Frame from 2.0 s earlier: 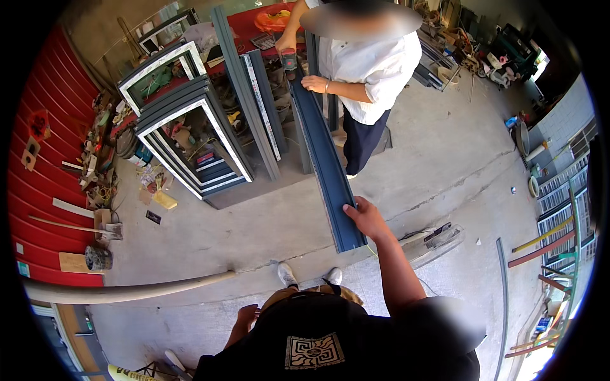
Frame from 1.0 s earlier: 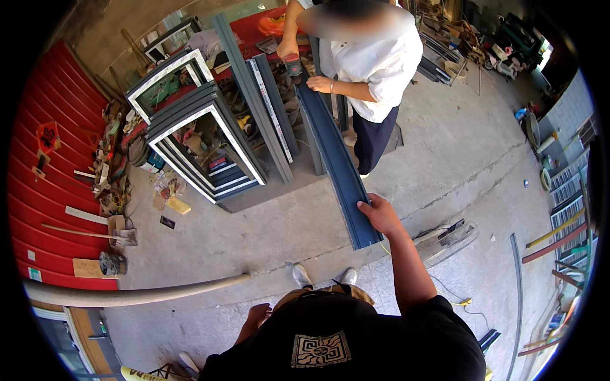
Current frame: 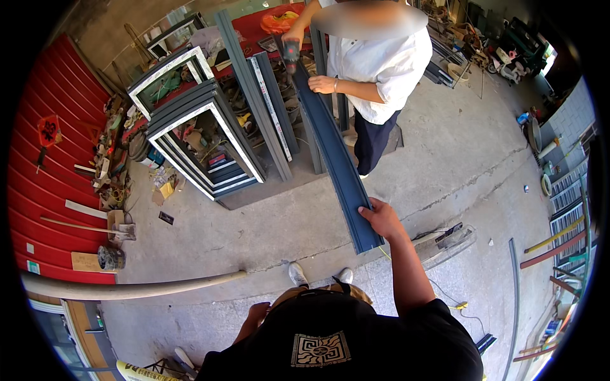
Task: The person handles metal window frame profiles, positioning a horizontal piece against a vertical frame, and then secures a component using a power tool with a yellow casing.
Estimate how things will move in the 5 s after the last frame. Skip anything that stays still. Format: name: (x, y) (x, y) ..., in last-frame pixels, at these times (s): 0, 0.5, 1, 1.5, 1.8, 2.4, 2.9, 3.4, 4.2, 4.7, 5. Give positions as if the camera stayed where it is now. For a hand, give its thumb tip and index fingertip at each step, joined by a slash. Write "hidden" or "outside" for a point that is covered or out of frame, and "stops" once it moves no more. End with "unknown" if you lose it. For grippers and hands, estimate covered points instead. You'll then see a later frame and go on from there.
T-shaped blue-grey metal window frame section: (332, 145) (340, 142) (333, 147) (312, 167) (306, 209) (408, 326) (444, 363) (484, 355) outside outside outside
left hand: (271, 306)/(272, 308) (281, 276)/(283, 275) (295, 139)/(295, 139) (298, 129)/(299, 130) (295, 190)/(296, 180) (408, 323)/(412, 312) (466, 348)/(461, 350) (499, 334)/(497, 336) (519, 366)/(517, 367) (504, 368)/(501, 368) (499, 378)/(495, 378)
right hand: (362, 207)/(363, 203) (384, 225)/(382, 214) (382, 260)/(384, 248) (377, 289)/(377, 281) (395, 322)/(396, 313) outside outside outside unknown

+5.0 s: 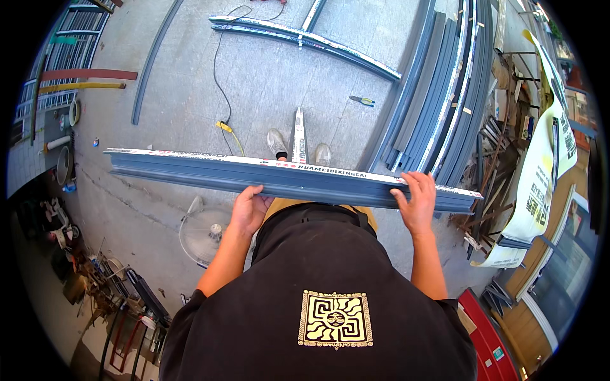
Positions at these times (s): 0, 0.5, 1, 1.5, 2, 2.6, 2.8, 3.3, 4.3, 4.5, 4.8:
T-shaped blue-grey metal window frame section: (297, 182) (260, 189) (245, 195) (252, 194) (244, 204) (246, 252) (246, 254) (211, 246) (276, 131) (272, 128) (280, 126)
left hand: (262, 185)/(268, 171) (213, 176)/(218, 171) (162, 169)/(168, 162) (165, 166)/(170, 159) (153, 175)/(158, 168) (127, 212)/(134, 201) (121, 210)/(128, 200) (106, 203)/(111, 192) (207, 116)/(209, 112) (201, 112)/(203, 109) (202, 113)/(205, 111)
right hand: (388, 189)/(398, 174) (315, 194)/(316, 182) (297, 198)/(298, 191) (305, 197)/(308, 189) (295, 206)/(300, 199) (294, 257)/(301, 244) (295, 258)/(300, 244) (251, 253)/(260, 238) (312, 130)/(319, 125) (307, 126)/(315, 122) (314, 125)/(322, 121)

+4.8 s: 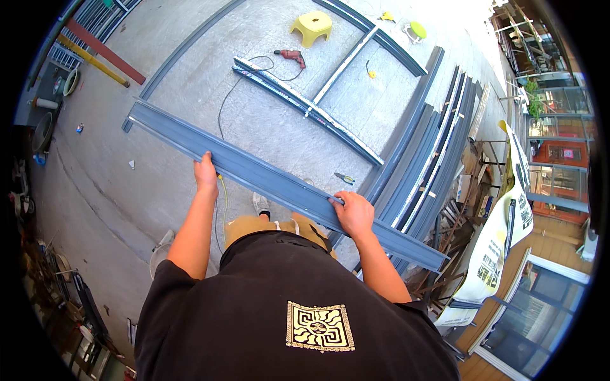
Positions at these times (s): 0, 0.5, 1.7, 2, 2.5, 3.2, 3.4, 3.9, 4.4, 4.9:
T-shaped blue-grey metal window frame section: (294, 193) (300, 196) (291, 176) (297, 171) (336, 158) (340, 164) (338, 165) (335, 166) (344, 163) (360, 161)
left hand: (206, 153)/(208, 150) (208, 159)/(209, 156) (225, 188)/(229, 188) (211, 239)/(212, 241) (227, 221)/(227, 218) (223, 230)/(224, 227) (227, 223)/(227, 220) (221, 230)/(220, 228) (224, 225)/(224, 223) (221, 230)/(222, 229)
right hand: (332, 201)/(338, 198) (335, 198)/(341, 196) (332, 182)/(339, 181) (336, 180)/(344, 181) (353, 170)/(360, 172) (357, 178)/(361, 181) (355, 178)/(361, 182) (353, 179)/(359, 182) (359, 176)/(364, 181) (371, 181)/(374, 188)

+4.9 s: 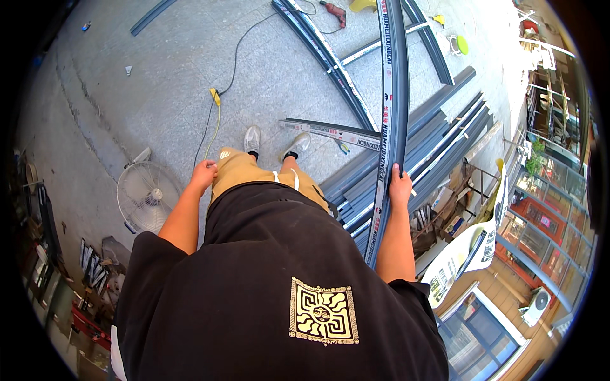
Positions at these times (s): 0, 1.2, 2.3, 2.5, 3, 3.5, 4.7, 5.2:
T-shaped blue-grey metal window frame section: (391, 140) (363, 174) (354, 146) (388, 139) (425, 111) (444, 103) (456, 99) (485, 61)
left hand: (216, 163)/(215, 161) (222, 155)/(220, 151) (274, 133)/(268, 125) (336, 141)/(332, 120) (377, 109)/(382, 94) (387, 97)/(394, 80) (389, 123)/(381, 102) (432, 80)/(414, 61)
right hand: (396, 163)/(394, 171) (375, 197)/(373, 203) (385, 178)/(381, 189) (417, 173)/(409, 183) (472, 147)/(457, 158) (483, 138)/(468, 143) (487, 134)/(477, 131) (513, 133)/(516, 128)

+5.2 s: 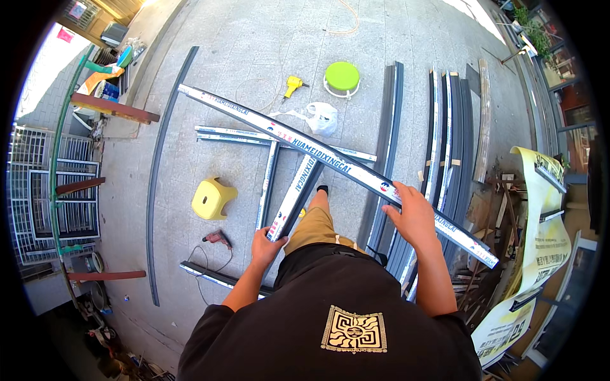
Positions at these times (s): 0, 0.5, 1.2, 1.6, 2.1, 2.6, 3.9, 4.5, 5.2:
T-shaped blue-grey metal window frame section: (315, 152) (281, 117) (220, 188) (192, 182) (194, 198) (211, 214) (217, 233) (207, 232) (227, 218)
left hand: (285, 238)/(272, 230) (266, 219)/(257, 214) (249, 278)/(245, 280) (238, 275)/(234, 273) (244, 277)/(240, 276) (256, 285)/(252, 286) (257, 289)/(257, 293) (260, 283)/(261, 287) (261, 274)/(260, 277)
right hand: (387, 206)/(398, 183) (424, 180)/(436, 157) (352, 177)/(353, 151) (325, 156)/(322, 128) (319, 176)/(316, 150) (331, 195)/(327, 171) (280, 205)/(276, 189) (255, 193)/(248, 179) (288, 192)/(284, 175)

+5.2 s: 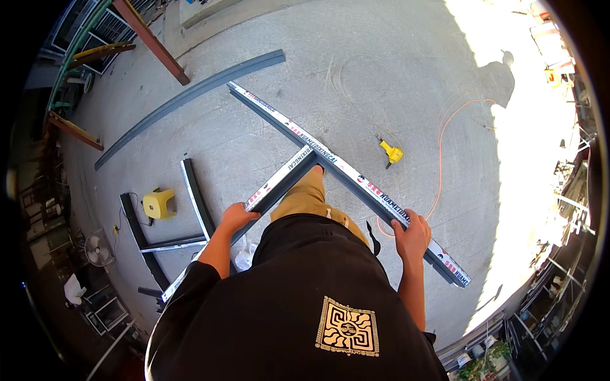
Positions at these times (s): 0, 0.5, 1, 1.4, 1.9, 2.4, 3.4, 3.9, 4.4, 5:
T-shaped blue-grey metal window frame section: (314, 150) (311, 155) (259, 158) (224, 242) (282, 274) (307, 278) (329, 255) (326, 256) (329, 247) (335, 261)
left hand: (259, 210)/(249, 207) (278, 231)/(267, 227) (265, 282)/(246, 281) (247, 336)/(227, 342) (247, 286)/(246, 286) (257, 279)/(256, 279) (279, 250)/(280, 249) (280, 251)/(276, 249) (299, 238)/(299, 239) (305, 250)/(302, 250)
right hand: (396, 219)/(408, 208) (407, 213)/(419, 204) (374, 170)/(381, 160) (332, 218)/(324, 197) (297, 258)/(273, 257) (316, 259)/(301, 258) (320, 239)/(317, 241) (318, 238)/(313, 243) (323, 234)/(320, 237) (333, 242)/(322, 245)

